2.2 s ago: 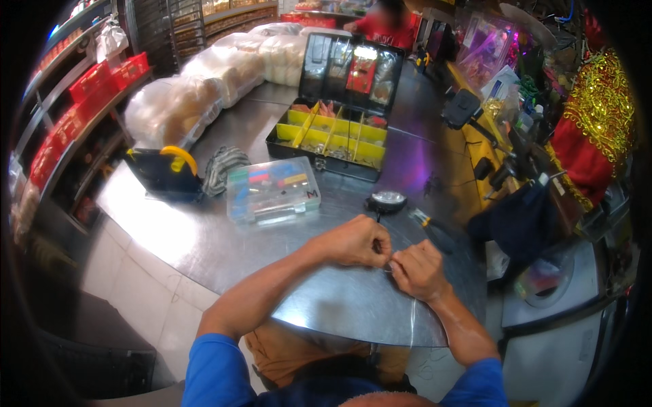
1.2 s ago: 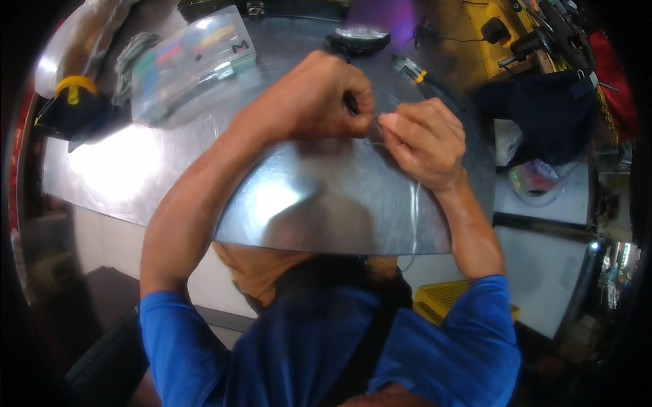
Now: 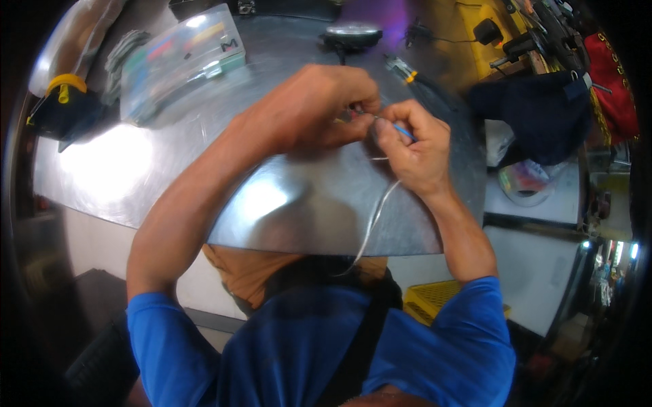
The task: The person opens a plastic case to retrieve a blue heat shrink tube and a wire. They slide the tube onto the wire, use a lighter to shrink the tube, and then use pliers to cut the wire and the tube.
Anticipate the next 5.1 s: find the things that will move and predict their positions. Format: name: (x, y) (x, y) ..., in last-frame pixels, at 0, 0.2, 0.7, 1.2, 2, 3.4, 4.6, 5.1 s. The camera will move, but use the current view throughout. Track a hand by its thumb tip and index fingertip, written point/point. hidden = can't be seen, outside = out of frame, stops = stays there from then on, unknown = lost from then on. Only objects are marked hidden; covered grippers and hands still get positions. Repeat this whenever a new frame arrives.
small black round lamp with cable: (352, 38) (353, 37) (378, 53) (365, 41) (364, 31) (356, 40) (363, 34) (369, 33)
thin white wire: (379, 207) (368, 200) (370, 194) (379, 202) (404, 201) (404, 195) (408, 192) (412, 187)
left hand: (360, 118)/(366, 107) (368, 117)/(369, 107) (382, 118)/(373, 118) (368, 114)/(368, 108) (363, 113)/(369, 107) (358, 114)/(362, 106) stops
right hand: (380, 124)/(383, 124) (381, 121)/(383, 122) (387, 115)/(389, 113) (383, 120)/(388, 111) (381, 115)/(382, 109) (379, 116)/(381, 104) (371, 119)/(369, 123) (378, 112)/(379, 125)

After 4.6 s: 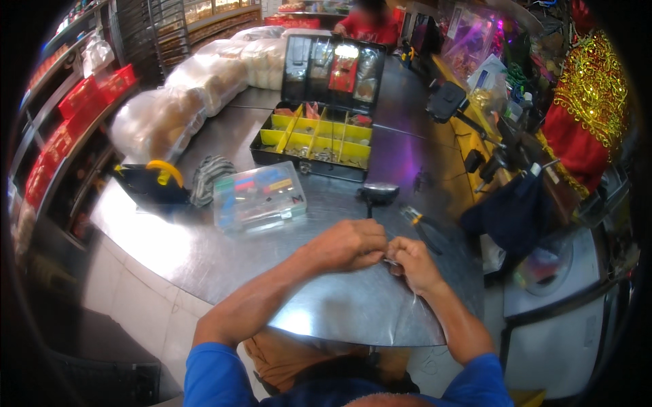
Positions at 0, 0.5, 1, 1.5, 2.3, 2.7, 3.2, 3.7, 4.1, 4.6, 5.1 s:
thin white wire: (415, 300) (416, 296) (417, 302) (410, 316) (414, 307) (419, 297) (421, 299) (416, 299) (402, 308) stops
blue heat shrink tube: hidden hidden hidden hidden hidden hidden hidden (412, 256) (409, 255) (404, 253) (399, 251)
left hand: (378, 254)/(378, 249) (377, 252)/(381, 245) (375, 252)/(379, 244) (371, 256)/(372, 252) (378, 255)/(376, 249) (381, 253)/(382, 248) (379, 247)/(384, 238) (384, 246)/(386, 238) (387, 251)/(385, 250) (385, 248)/(383, 249) (383, 249)/(381, 243)
right hand: (387, 252)/(386, 255) (391, 247)/(391, 255) (388, 253)/(387, 253) (384, 259)/(385, 257) (385, 254)/(389, 253) (393, 249)/(391, 252) (391, 245)/(388, 250) (394, 247)/(394, 245) (396, 254)/(398, 250) (395, 253)/(394, 252) (390, 251)/(392, 243)

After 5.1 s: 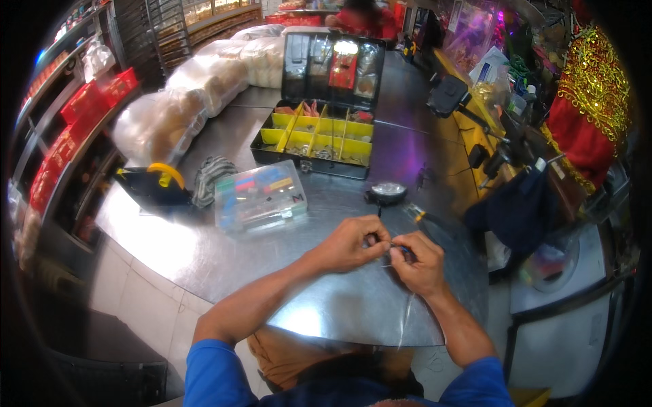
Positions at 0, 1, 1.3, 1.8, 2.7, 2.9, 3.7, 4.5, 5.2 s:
thin white wire: (409, 305) (384, 301) (396, 305) (413, 298) (398, 301) (401, 301) (416, 290) (405, 301) (400, 301)
blue heat shrink tube: (403, 249) (410, 254) hidden hidden hidden hidden (409, 253) (403, 265) (400, 267)
pliers with black and yellow handles: (422, 218) (422, 218) (422, 218) (422, 218) (422, 218) (422, 218) (426, 218) (429, 255) (428, 256)
right hand: (394, 249)/(396, 242) (395, 249)/(400, 248) (396, 241)/(395, 246) (398, 242)/(396, 240) (401, 243)/(400, 241) (402, 238)/(399, 236) (434, 240)/(443, 233) (427, 274)/(446, 272) (425, 276)/(442, 271)

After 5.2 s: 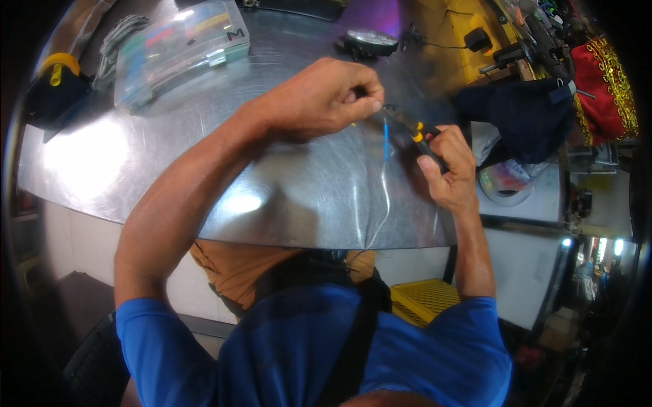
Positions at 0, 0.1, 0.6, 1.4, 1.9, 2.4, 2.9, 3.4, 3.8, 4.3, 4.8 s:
small black round lamp with cable: (369, 43) (370, 43) (370, 44) (371, 42) (376, 36) (371, 31) (369, 30) (364, 29) stops
thin white wire: (385, 190) (384, 190) (386, 192) (381, 185) (418, 180) (413, 179) (411, 180) (409, 180) (408, 181) (404, 179) (403, 181)
blue heat shrink tube: (386, 141) (386, 141) (388, 143) (384, 138) (376, 114) (374, 104) (376, 103) (373, 103) (374, 104) (374, 102) (367, 105)
pliers with black and yellow handles: (419, 132) (418, 133) (419, 131) (451, 137) stops
left hand: (380, 107)/(368, 106) (380, 106)/(368, 106) (380, 111)/(367, 109) (377, 105)/(371, 99) (364, 104)/(358, 100) (360, 102)/(356, 97) (352, 97)/(359, 88) (355, 99)/(358, 93) (357, 101)/(359, 94) (348, 103)/(366, 86) (348, 104)/(368, 91)
right hand: (415, 158)/(432, 156) (413, 157)/(431, 156) (409, 145)/(426, 124) (398, 116)/(402, 105) (378, 116)/(372, 111) (382, 108)/(380, 109) (385, 106)/(383, 107) (381, 109)/(381, 106) (381, 107)/(378, 109) (382, 106)/(380, 109) (376, 107)/(374, 107)

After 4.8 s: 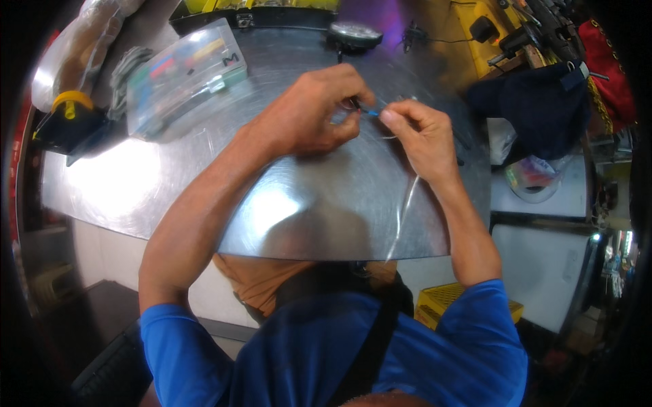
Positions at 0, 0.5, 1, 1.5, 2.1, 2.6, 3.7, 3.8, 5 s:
small black round lamp with cable: (354, 37) (344, 40) (338, 39) (336, 41) (335, 37) (334, 42) (338, 40) (337, 39) (332, 41)
left hand: (351, 114)/(370, 99) (361, 114)/(370, 89) (362, 113)/(371, 91) (362, 115)/(370, 93) (363, 105)/(362, 95) (362, 98)/(355, 95) (364, 107)/(365, 100) (365, 108)/(365, 102) (372, 109)/(370, 105)
right hand: (381, 114)/(381, 114) (383, 113)/(382, 118) (384, 112)/(381, 114) (381, 114)/(378, 119) (387, 117)/(380, 111) (391, 106)/(386, 119) (380, 111)/(377, 108) (378, 113)/(376, 112) (390, 112)/(388, 102)

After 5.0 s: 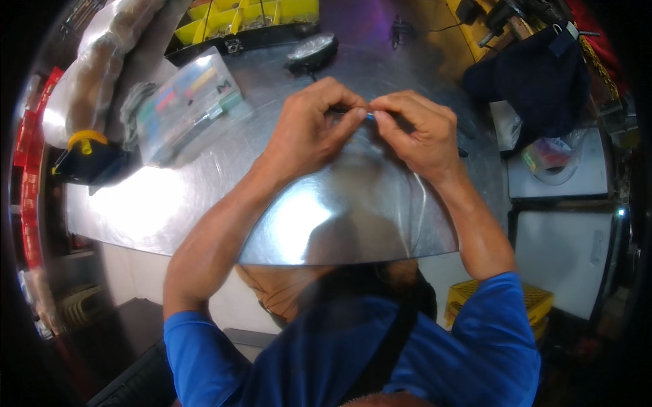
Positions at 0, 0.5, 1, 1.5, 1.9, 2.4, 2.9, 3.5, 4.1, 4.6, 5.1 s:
small black round lamp with cable: (312, 53) (313, 54) (317, 54) (318, 50) (319, 50) (318, 50) (319, 51) (318, 50) (319, 51) (322, 51) (329, 48)
thin white wire: (421, 190) (418, 192) (396, 181) (422, 176) (418, 178) (419, 181) (425, 172) (422, 174) (418, 184) (419, 185) (426, 185)
blue heat shrink tube: (370, 116) (370, 123) (361, 120) (370, 105) (368, 114) (367, 117) (359, 108) (365, 112) (360, 116) (363, 119) (374, 117)
left hand: (362, 113)/(361, 109) (365, 117)/(361, 114) (354, 110)/(351, 105) (355, 107)/(354, 100) (354, 116)/(358, 105) (353, 117)/(358, 107) (343, 108)/(345, 100) (345, 111)/(343, 105) (350, 115)/(348, 109) (352, 118)/(351, 111) (360, 122)/(357, 116)
right hand: (379, 113)/(375, 103) (378, 116)/(380, 112) (408, 105)/(407, 101) (381, 109)/(375, 100) (378, 117)/(374, 107) (377, 122)/(375, 114) (382, 117)/(376, 110) (382, 116)/(379, 111) (365, 120)/(365, 116) (367, 123)/(367, 118) (380, 103)/(375, 102)

